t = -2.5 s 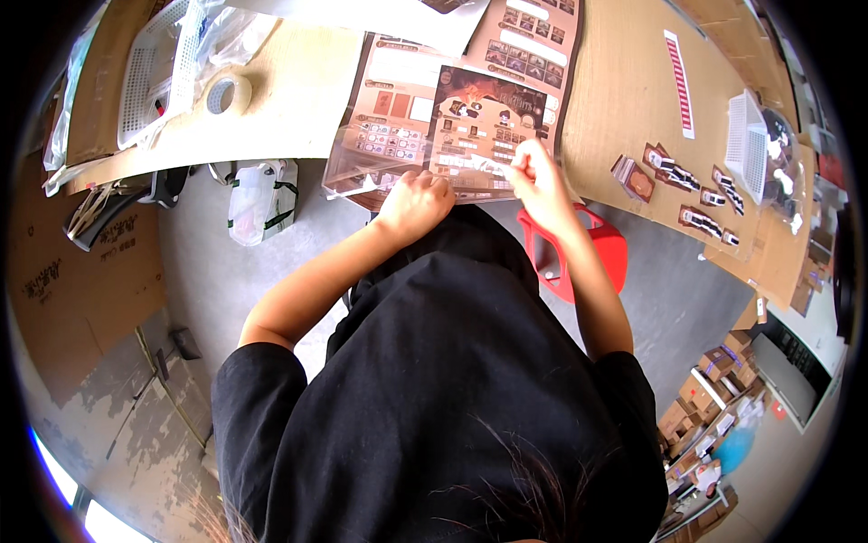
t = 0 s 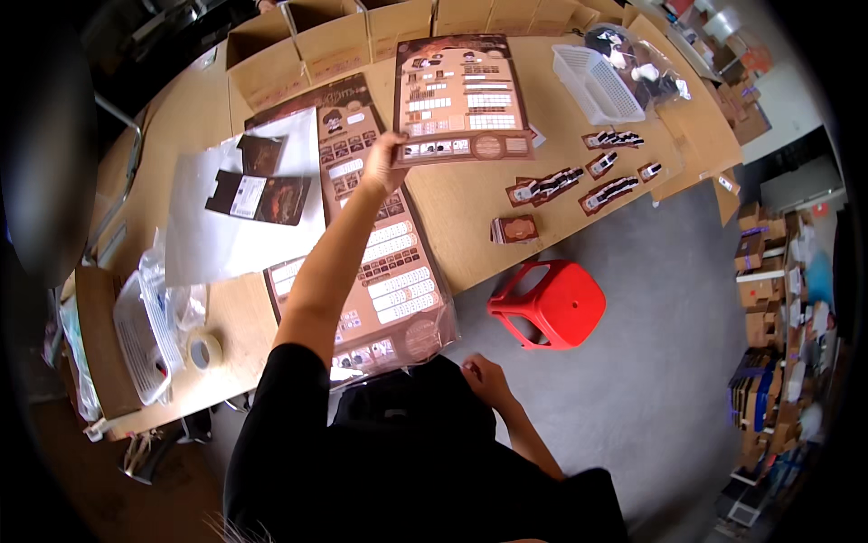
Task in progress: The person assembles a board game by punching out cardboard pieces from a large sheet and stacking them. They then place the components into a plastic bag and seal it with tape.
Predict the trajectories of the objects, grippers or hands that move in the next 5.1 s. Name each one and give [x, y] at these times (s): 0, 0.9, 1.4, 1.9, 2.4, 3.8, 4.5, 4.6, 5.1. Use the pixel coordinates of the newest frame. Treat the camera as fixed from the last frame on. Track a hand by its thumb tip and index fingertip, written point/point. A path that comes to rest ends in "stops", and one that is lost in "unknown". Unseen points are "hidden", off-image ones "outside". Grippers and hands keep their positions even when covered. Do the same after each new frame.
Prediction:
small brown printed sheet: [460, 100] [447, 165] stops
large brown poster in clear sleeve: [364, 238] [357, 252] [335, 275] [341, 285] [346, 310] [353, 322] stops
left hand: [401, 138]/[405, 136] [295, 309]/[288, 296] [300, 392]/[305, 395] [306, 392]/[307, 389] [309, 404]/[309, 402] [312, 403]/[306, 386] stops
right hand: [466, 372]/[469, 370] [481, 322]/[479, 323] [445, 322]/[452, 328] [448, 339]/[446, 337] [452, 338]/[454, 341] [441, 343]/[432, 336] [462, 334]/[443, 324] stops

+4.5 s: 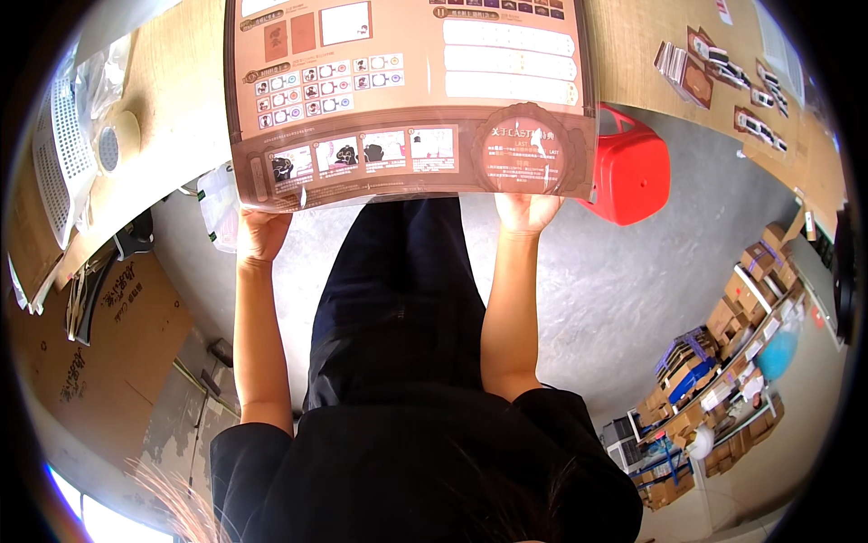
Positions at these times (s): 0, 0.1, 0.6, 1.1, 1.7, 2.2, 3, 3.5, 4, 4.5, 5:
large brown poster in clear sleeve: [410, 71] [408, 71] [411, 70] [413, 72] [410, 75] [405, 80] [383, 80] [395, 73] [411, 66] [412, 61] [412, 46]
left hand: [277, 204]/[270, 168] [276, 206]/[269, 168] [282, 205]/[274, 164] [285, 201]/[275, 162] [280, 196]/[272, 163] [290, 202]/[290, 181] [245, 189]/[249, 193] [247, 163]/[246, 159] [253, 180]/[277, 163] [351, 149]/[361, 139] [271, 161]/[284, 143]
right hand: [571, 161]/[550, 131] [564, 159]/[545, 134] [572, 162]/[553, 127] [576, 157]/[561, 125] [583, 166]/[571, 132] [536, 183]/[518, 137] [517, 164]/[525, 120] [488, 147]/[500, 118] [488, 147]/[481, 135] [456, 149]/[440, 135] [558, 141]/[546, 124]

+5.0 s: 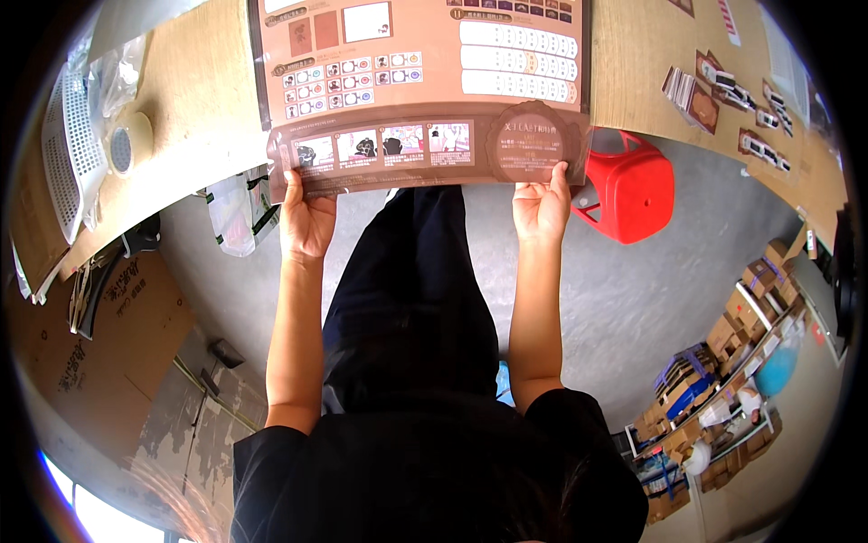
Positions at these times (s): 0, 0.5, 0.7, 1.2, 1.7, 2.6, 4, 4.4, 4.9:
large brown poster in clear sleeve: [426, 65] [414, 15] outside [388, 4] [355, 51] [365, 82] [294, 12] [153, 65] [67, 131]
plastic bag with white sheet and dark flat carton: hidden outside outside outside outside outside [398, 21] [249, 13] [93, 80]
left hand: [283, 172]/[297, 154] [301, 215]/[287, 179] [300, 228]/[297, 192] [296, 207]/[295, 192] [299, 231]/[304, 203] [309, 262]/[312, 241] [261, 192]/[254, 167] [161, 213]/[152, 192] [79, 203]/[74, 192]
right hand: [565, 163]/[554, 146] [558, 181]/[570, 167] [555, 196]/[572, 175] [564, 211]/[564, 183] outside outside [565, 134]/[546, 133] [471, 84]/[440, 85] [186, 50]/[208, 28]

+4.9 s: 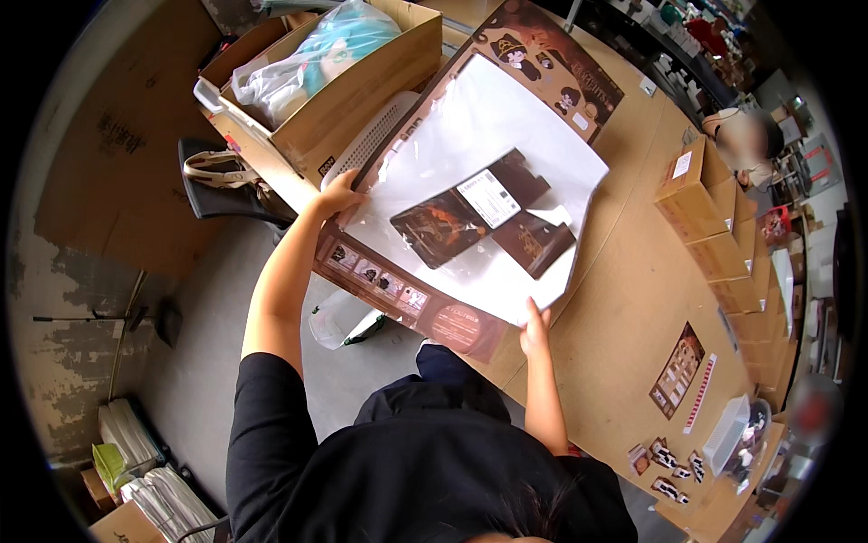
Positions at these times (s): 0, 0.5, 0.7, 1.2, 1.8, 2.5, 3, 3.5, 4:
large brown poster in clear sleeve: [461, 197] [399, 263] [391, 261] [384, 254] [384, 254] [384, 254] [384, 254] [384, 254] hidden
plastic bag with white sheet and dark flat carton: [486, 197] [459, 163] [457, 161] [479, 160] stops
left hand: [368, 200]/[369, 179] [346, 173]/[342, 162] [343, 160]/[340, 154] [337, 154]/[332, 136] [519, 333]/[537, 323] [579, 420]/[585, 411] [616, 459]/[638, 433] [617, 460]/[639, 440] [623, 452]/[642, 436]
right hand: [533, 302]/[536, 293] [492, 246]/[504, 237] [478, 260]/[492, 264] [493, 314]/[489, 315] [465, 478]/[466, 478] [547, 511]/[549, 505] [624, 473]/[649, 458] [623, 474]/[638, 458] [624, 461]/[651, 450]

